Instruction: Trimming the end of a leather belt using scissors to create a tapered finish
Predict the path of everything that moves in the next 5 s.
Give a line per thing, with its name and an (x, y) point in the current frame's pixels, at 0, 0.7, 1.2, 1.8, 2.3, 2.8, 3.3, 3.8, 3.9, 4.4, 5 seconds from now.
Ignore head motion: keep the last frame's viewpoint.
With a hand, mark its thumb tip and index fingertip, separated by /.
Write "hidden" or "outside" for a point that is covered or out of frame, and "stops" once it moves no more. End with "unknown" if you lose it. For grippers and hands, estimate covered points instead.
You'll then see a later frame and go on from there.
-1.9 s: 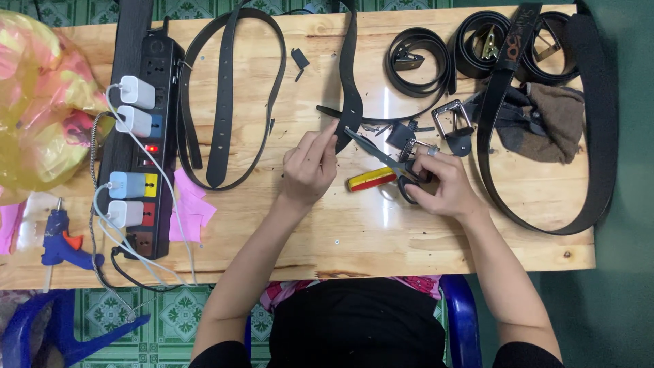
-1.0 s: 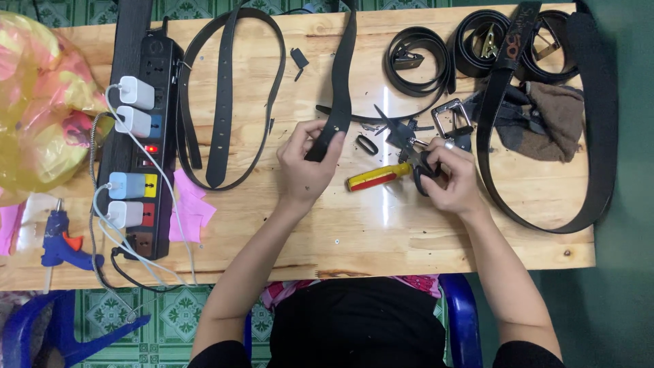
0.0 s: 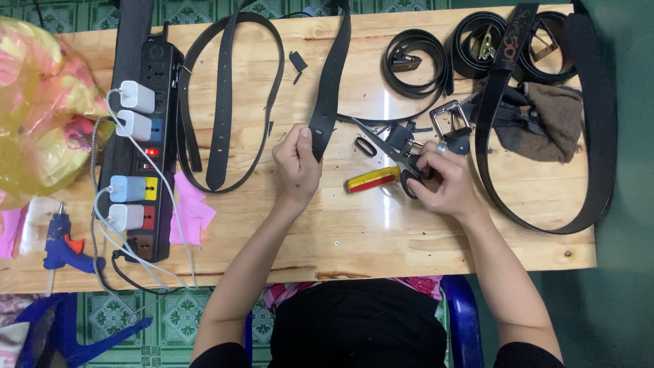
black leather belt strap with punched holes: (330, 77) (330, 79) (334, 75) (317, 76) (315, 78) (310, 78) (331, 77) (339, 75) stops
black-handled scissors: (396, 157) (395, 159) (396, 156) (390, 166) (389, 169) (389, 171) (399, 160) (407, 151) (406, 151) stops
left hand: (299, 129)/(315, 149) (311, 137)/(316, 159) (341, 142)/(347, 136) (344, 148)/(336, 143) (344, 147)/(337, 144) (344, 148)/(336, 148) (335, 149)/(329, 118) (321, 130)/(336, 112) (327, 137)/(336, 112) (341, 145)/(342, 108) (343, 147)/(337, 110)
right hand: (403, 176)/(423, 173) (400, 175)/(420, 175) (403, 177)/(423, 171) (398, 185)/(418, 175) (400, 190)/(416, 180) (400, 191)/(415, 182) (409, 186)/(426, 176) (411, 174)/(431, 171) stops

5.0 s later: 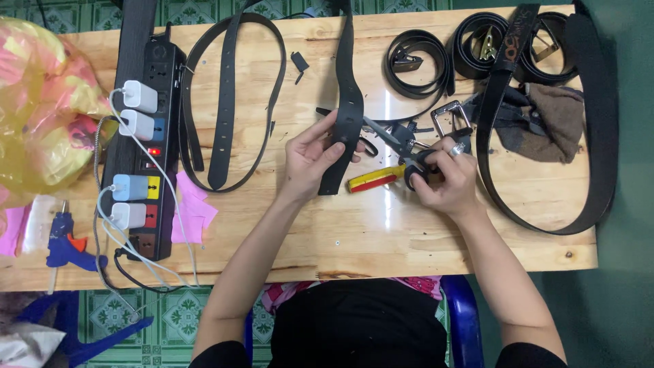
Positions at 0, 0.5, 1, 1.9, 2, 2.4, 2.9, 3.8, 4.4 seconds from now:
black-handled scissors: (403, 151) (397, 157) (400, 158) (397, 155) (398, 155) (399, 155) (398, 155) (403, 155) (412, 142)
right hand: (409, 172)/(428, 167) (407, 173)/(429, 168) (414, 167)/(434, 171) (414, 167)/(434, 174) (416, 166)/(435, 173) (417, 167)/(436, 176) (415, 164)/(434, 175) (417, 163)/(440, 173) (427, 158)/(447, 165)

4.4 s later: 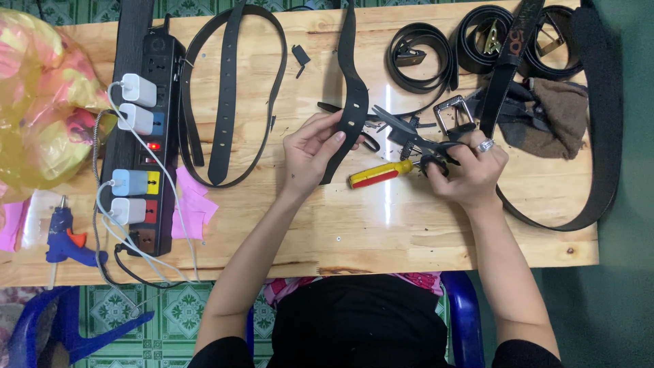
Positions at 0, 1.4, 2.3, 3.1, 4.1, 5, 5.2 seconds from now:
black-handled scissors: (415, 138) (417, 141) (399, 151) (396, 151) (404, 147) (400, 151) (409, 140)
left hand: (345, 133)/(344, 108) (328, 144)/(332, 108) (342, 137)/(349, 123) stops
right hand: (430, 154)/(450, 161) (420, 162)/(437, 160) (409, 170)/(431, 163) (406, 171)/(427, 164) (413, 166)/(433, 164) (416, 169)/(436, 166) (419, 162)/(439, 161)

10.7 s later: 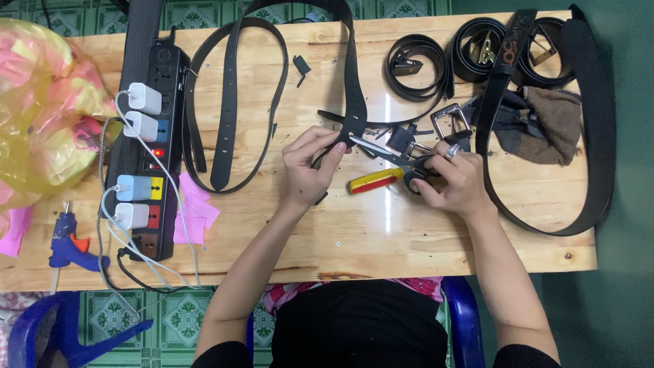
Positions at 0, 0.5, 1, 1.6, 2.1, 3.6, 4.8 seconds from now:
black leather belt strap with punched holes: (352, 78) (348, 75) (347, 75) (347, 76) (346, 75) (343, 78) (332, 81)
left hand: (345, 142)/(348, 133) (342, 141)/(347, 131) (340, 142)/(341, 132) (345, 144)/(346, 133) (341, 142)/(344, 131) (342, 143)/(342, 132) (310, 137)/(331, 156)

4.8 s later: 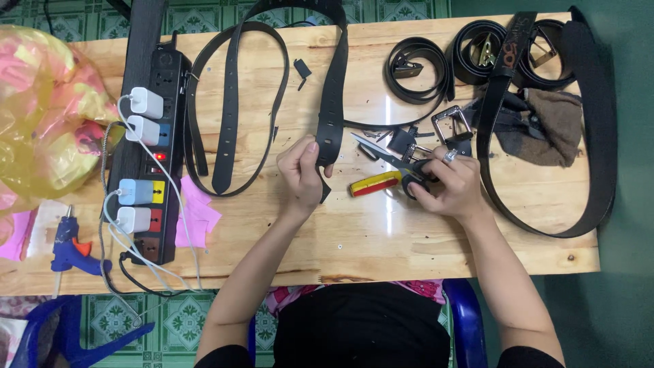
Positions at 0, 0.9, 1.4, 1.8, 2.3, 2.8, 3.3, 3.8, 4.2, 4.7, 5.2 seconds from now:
left hand: (312, 140)/(333, 159) (331, 150)/(341, 145) (335, 152)/(345, 140) (330, 145)/(339, 141) (344, 139)/(345, 135) (343, 165)/(342, 127) (338, 150)/(336, 137) (339, 151)/(343, 143) (341, 153)/(343, 140) (340, 155)/(343, 141) (336, 152)/(342, 141)

